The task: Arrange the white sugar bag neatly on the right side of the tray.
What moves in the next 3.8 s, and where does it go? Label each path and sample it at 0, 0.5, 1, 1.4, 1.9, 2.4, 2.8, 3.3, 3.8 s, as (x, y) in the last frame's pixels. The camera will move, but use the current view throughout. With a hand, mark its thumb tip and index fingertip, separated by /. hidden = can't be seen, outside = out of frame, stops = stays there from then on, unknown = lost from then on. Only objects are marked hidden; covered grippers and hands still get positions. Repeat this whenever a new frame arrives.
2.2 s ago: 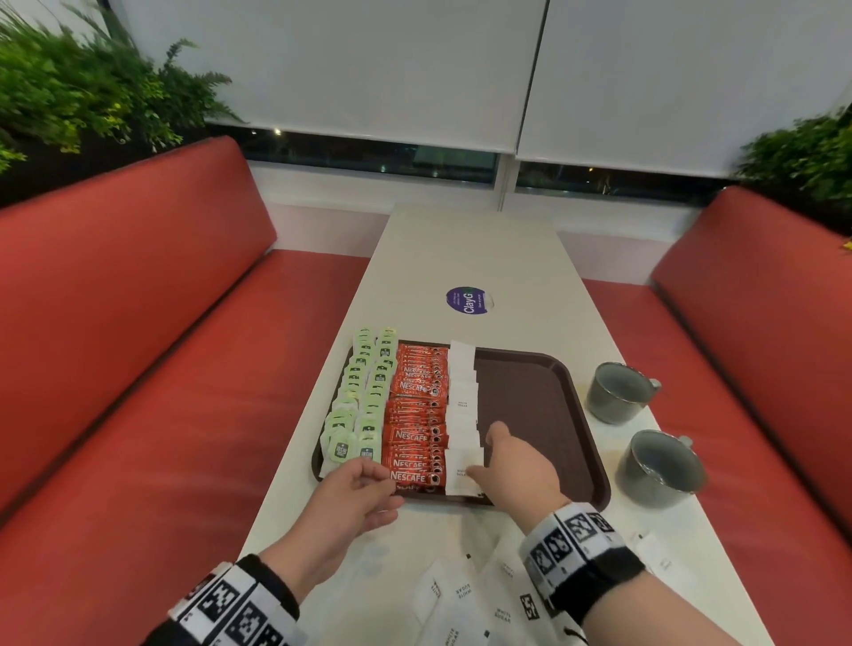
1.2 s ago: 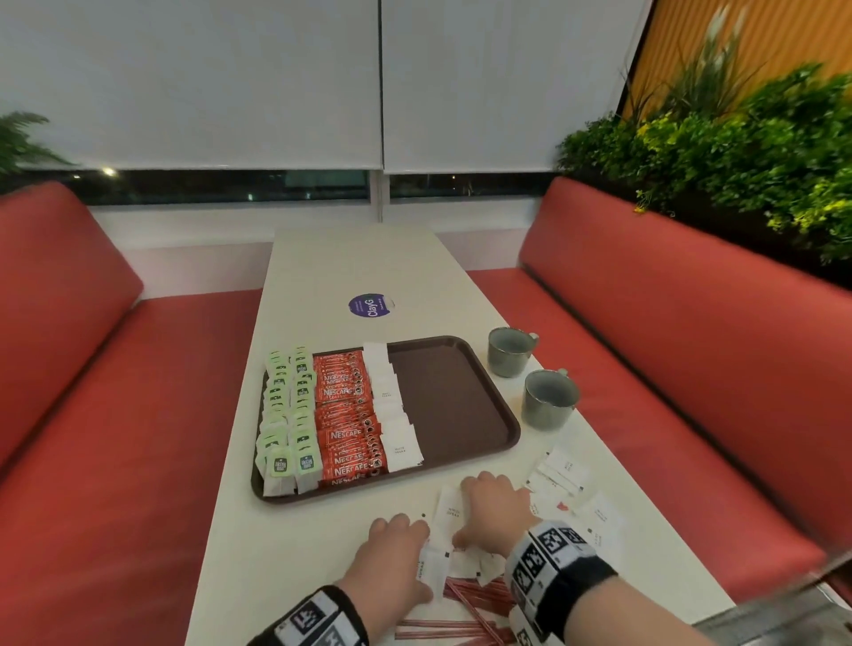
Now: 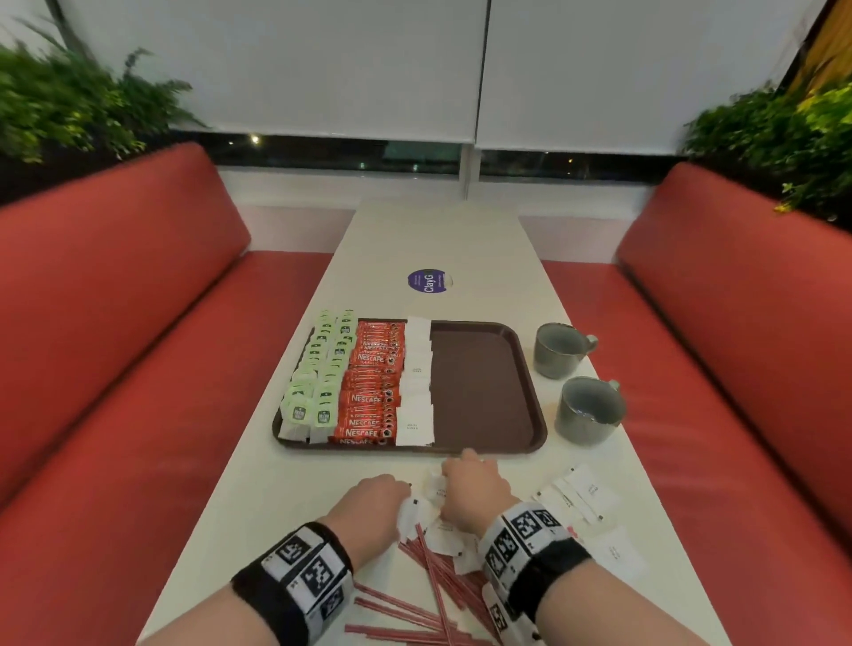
white sugar packet: hidden hidden (474, 467) (480, 440) (459, 424) (440, 409) (452, 322) (440, 325) (442, 327)
white sugar packet: hidden hidden (464, 504) (463, 471) (429, 472) (367, 456) (344, 433) (354, 411) (357, 383)
left hand: (391, 521)/(404, 490) (395, 521)/(408, 473) (400, 516)/(393, 496) (392, 477)/(393, 465) (411, 450)/(421, 453) (368, 456)/(368, 440) (352, 436)/(345, 430) (357, 412)/(350, 407) (361, 387)/(358, 380)
right hand: (454, 494)/(445, 482) (457, 489)/(443, 493) (465, 481)/(466, 483) (473, 444)/(463, 445) (430, 455)/(428, 457) (441, 412)/(431, 406) (465, 315)/(458, 318) (450, 316)/(449, 316) (448, 309)/(453, 299)

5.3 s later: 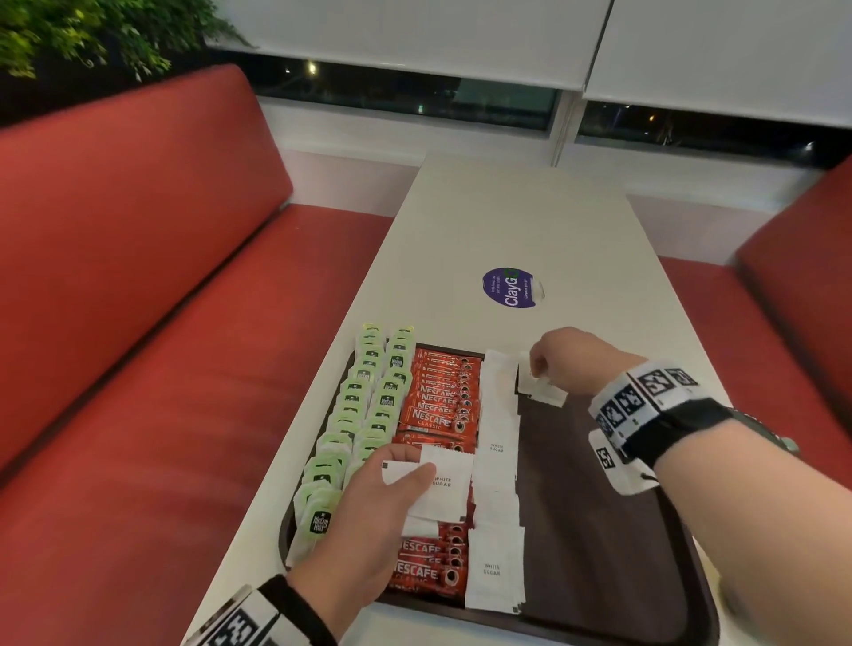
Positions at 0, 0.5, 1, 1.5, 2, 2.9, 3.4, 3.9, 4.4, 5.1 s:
white sugar packet: (441, 482) (441, 479) (470, 463) (538, 387) hidden hidden hidden hidden hidden hidden
white sugar packet: hidden hidden (432, 494) (422, 489) (447, 470) (536, 394) (540, 401) stops
left hand: (434, 468)/(428, 456) (434, 465)/(427, 454) (449, 449)/(445, 442) (412, 465)/(425, 453) (432, 446)/(439, 435) (407, 458)/(407, 451) (395, 495)/(395, 490) outside outside outside
right hand: (554, 364)/(537, 372) (528, 358)/(518, 349) (478, 454)/(480, 455) (549, 380)/(552, 381) (481, 412)/(485, 421) (551, 397)/(554, 405) (624, 462)/(622, 472) outside outside outside

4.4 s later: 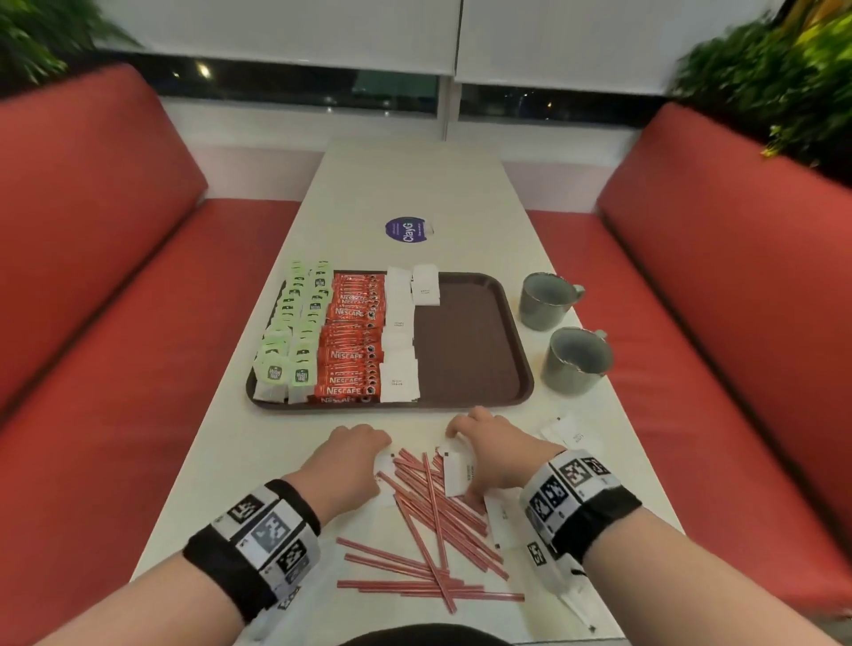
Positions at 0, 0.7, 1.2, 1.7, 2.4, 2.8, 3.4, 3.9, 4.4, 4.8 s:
white sugar packet: (458, 469) (461, 445) (461, 400) (417, 387) (449, 299) (426, 299) (425, 306) (409, 284) hidden hidden
white sugar packet: hidden hidden hidden hidden (328, 373) (316, 364) (320, 356) (345, 342) (423, 277) (424, 307)
white sugar packet: (383, 473) (332, 458) (409, 431) hidden hidden hidden hidden hidden hidden hidden
left hand: (378, 474)/(392, 431) (337, 466)/(335, 461) (404, 447)/(432, 425) (429, 408)/(442, 386) (332, 387)/(342, 368) (324, 378)/(329, 357) (329, 367)/(329, 349) (355, 351)/(353, 332) (321, 350)/(330, 338) (326, 350)/(331, 340)
right hand: (466, 501)/(447, 433) (458, 465)/(454, 444) (449, 411)/(433, 399) (424, 395)/(430, 390) (458, 303)/(452, 295) (429, 298)/(435, 289) (430, 293)/(443, 289) (355, 364)/(361, 365) (436, 281)/(425, 280) (433, 304)/(426, 296)

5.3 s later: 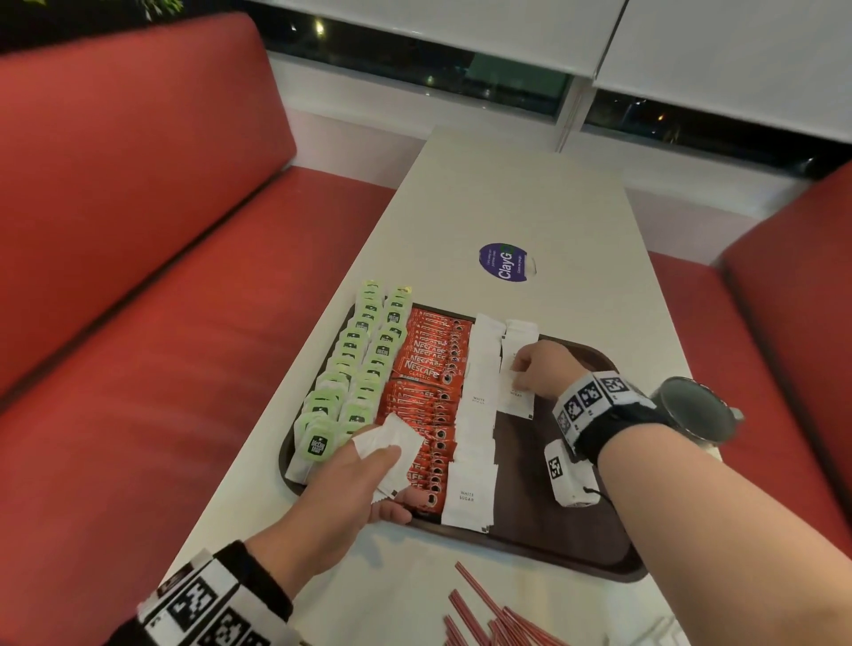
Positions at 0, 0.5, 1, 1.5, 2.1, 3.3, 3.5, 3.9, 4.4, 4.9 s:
white sugar packet: (394, 450) (416, 449) (531, 409) (516, 410) (522, 416) hidden hidden hidden hidden hidden
white sugar packet: hidden hidden (388, 464) (402, 456) (465, 475) (517, 435) stops
left hand: (398, 445)/(405, 431) (423, 444)/(433, 425) (386, 449)/(404, 439) (401, 447)/(416, 428) (441, 466)/(452, 453) (463, 564)/(473, 565) outside outside/(642, 633) outside/(585, 643) (500, 617)/(521, 562)
right hand: (519, 381)/(515, 374) (429, 439)/(438, 434) (545, 400)/(546, 398) (523, 384)/(533, 387) (490, 473)/(488, 482) outside outside outside outside outside

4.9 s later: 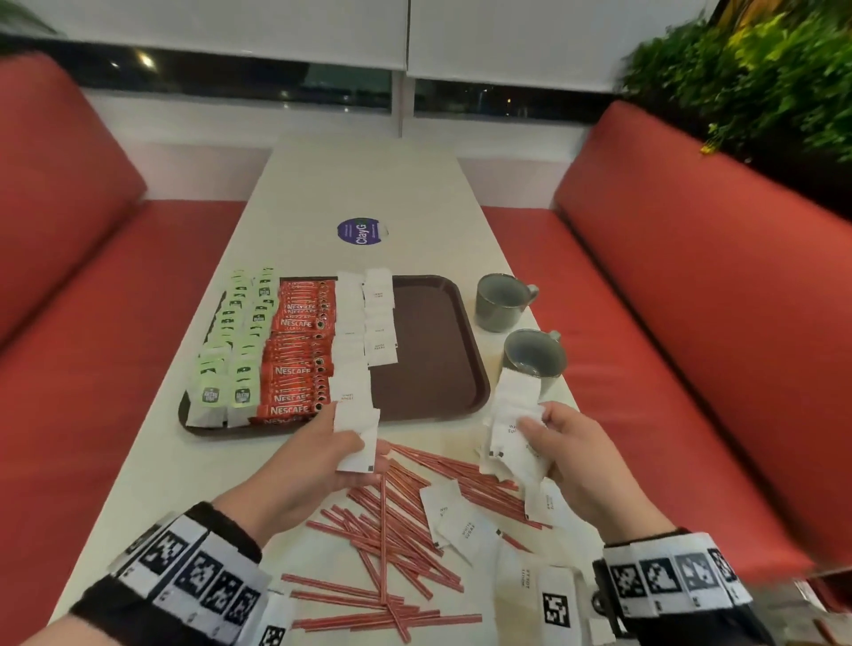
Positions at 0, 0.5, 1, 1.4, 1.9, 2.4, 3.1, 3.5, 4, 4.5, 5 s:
white sugar packet: (522, 453) (468, 479) (461, 473) (408, 440) (378, 420) (391, 360) (376, 346) (364, 336) hidden hidden hidden
white sugar packet: hidden hidden hidden hidden (324, 413) (262, 400) (274, 386) (330, 366) (379, 362) (358, 340) hidden
white sugar packet: hidden hidden hidden hidden hidden hidden hidden (272, 398) (269, 406) (282, 399) (324, 388)
left hand: (361, 439)/(372, 404) (401, 431)/(406, 423) (388, 414)/(402, 409) (413, 418)/(427, 411) (347, 406)/(358, 394) (276, 404)/(284, 390) (290, 389)/(296, 370) (272, 379)/(294, 374) (275, 388)/(284, 377) (284, 386)/(296, 368) (331, 393)/(340, 373)
right hand: (520, 422)/(514, 426) (454, 440)/(448, 444) (444, 441)/(438, 435) (406, 410)/(405, 402) (391, 409)/(392, 415) (393, 345)/(394, 347) (309, 359)/(321, 361) (350, 371)/(358, 377) (396, 364)/(398, 368) (306, 385)/(316, 393) (351, 383)/(348, 383)

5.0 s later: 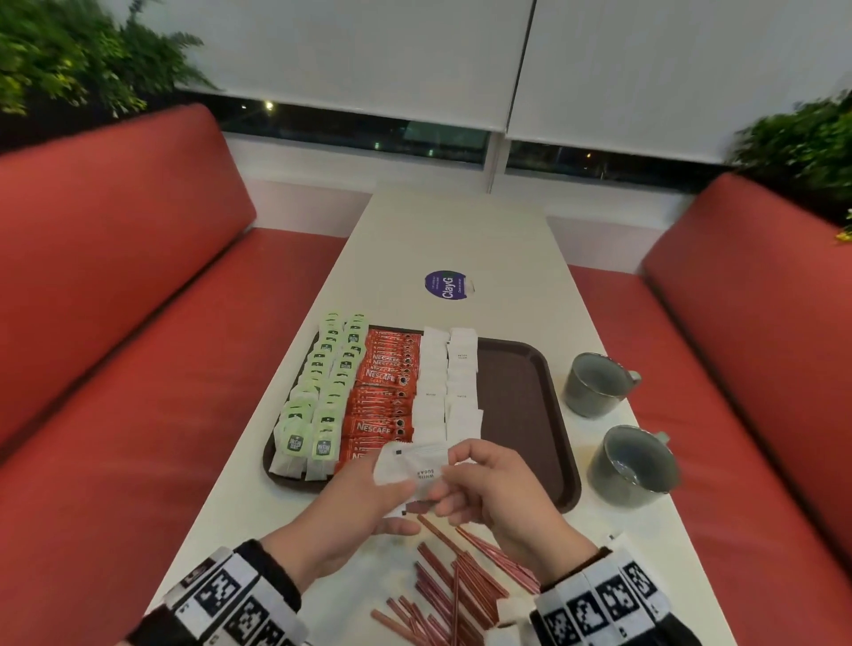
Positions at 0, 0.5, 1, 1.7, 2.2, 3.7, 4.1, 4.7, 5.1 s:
white sugar packet: (415, 468) (474, 438) (466, 450) hidden hidden hidden hidden hidden hidden
white sugar packet: hidden (365, 459) (370, 463) (397, 464) (420, 467) hidden hidden hidden hidden
white sugar packet: hidden hidden hidden hidden (390, 459) (471, 451) (472, 467) (463, 465) (462, 456)
left hand: (423, 475)/(432, 453) (368, 449)/(388, 444) (375, 450)/(388, 447) (398, 424)/(422, 427) (411, 455)/(425, 443) (411, 451)/(414, 440) (421, 460)/(427, 448) (420, 470)/(421, 462) (425, 463)/(424, 451)
right hand: (445, 467)/(442, 468) (482, 442)/(487, 427) (473, 456)/(483, 444) (403, 472)/(417, 472) (430, 469)/(436, 468) (477, 459)/(486, 470) (475, 471)/(491, 466) (464, 480)/(460, 458) (468, 470)/(458, 447)

